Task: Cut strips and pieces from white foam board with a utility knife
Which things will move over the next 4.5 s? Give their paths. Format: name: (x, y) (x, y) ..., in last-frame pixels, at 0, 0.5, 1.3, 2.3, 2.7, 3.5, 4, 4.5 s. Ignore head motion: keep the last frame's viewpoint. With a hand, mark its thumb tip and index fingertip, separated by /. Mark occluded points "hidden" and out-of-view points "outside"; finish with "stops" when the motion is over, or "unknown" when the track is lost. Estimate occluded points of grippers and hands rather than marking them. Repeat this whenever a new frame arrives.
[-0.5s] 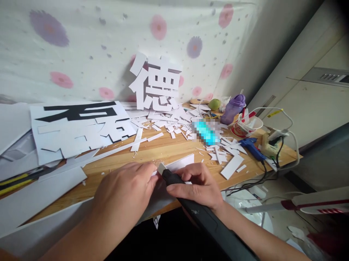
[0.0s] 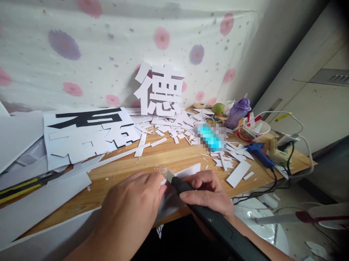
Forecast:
black utility knife: (210, 217) (217, 220) (218, 227) (225, 224) (234, 223) (238, 224) (251, 221) (280, 207)
long white foam board piece: (109, 221) (110, 225) (104, 231) (112, 225) (113, 226) (112, 229) (113, 227) (121, 220)
left hand: (156, 183)/(159, 191) (160, 184)/(160, 192) (156, 187)/(158, 196) (159, 189)/(158, 195) (162, 187)/(158, 195) (166, 190)/(160, 198) (163, 190)/(158, 196) (150, 171)/(145, 181)
right hand: (182, 200)/(197, 191) (188, 200)/(202, 191) (186, 205)/(199, 195) (192, 214)/(194, 203) (197, 212)/(198, 202) (202, 212)/(201, 202) (214, 201)/(215, 194) (231, 182)/(233, 169)

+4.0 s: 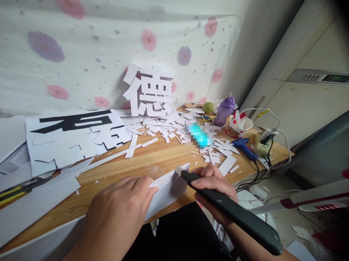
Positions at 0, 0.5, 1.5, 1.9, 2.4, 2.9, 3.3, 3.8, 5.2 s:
black utility knife: (225, 206) (252, 192) (198, 173) (196, 170) (201, 174) (199, 149) (189, 151) (189, 152) (191, 162)
long white foam board piece: (101, 225) (109, 219) (138, 192) stops
left hand: (149, 186)/(146, 193) (138, 170)/(133, 179) unknown
right hand: (197, 192)/(195, 185) (213, 175)/(215, 162) (184, 163)/(185, 157) (183, 163)/(186, 156) (186, 165)/(187, 152) (180, 148)/(181, 140) (174, 150)/(175, 146) (175, 151)/(175, 147) (176, 159)/(176, 154)

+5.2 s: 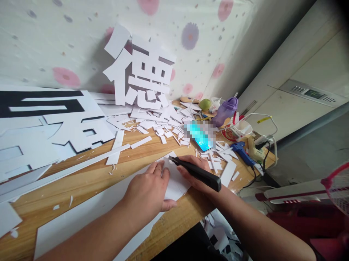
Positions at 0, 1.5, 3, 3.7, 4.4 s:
black utility knife: (197, 173) (240, 210) (203, 183) (223, 208) (199, 217)
long white foam board piece: (121, 209) (121, 209) (117, 238) (167, 205) (145, 184)
left hand: (172, 202)/(165, 171) (170, 203)/(166, 171) outside/(180, 228) (174, 255)/(191, 238) (133, 228)/(152, 213)
right hand: (178, 168)/(177, 162) (212, 198)/(213, 180) (183, 174)/(184, 161) (204, 198)/(199, 188) (185, 215)/(178, 200)

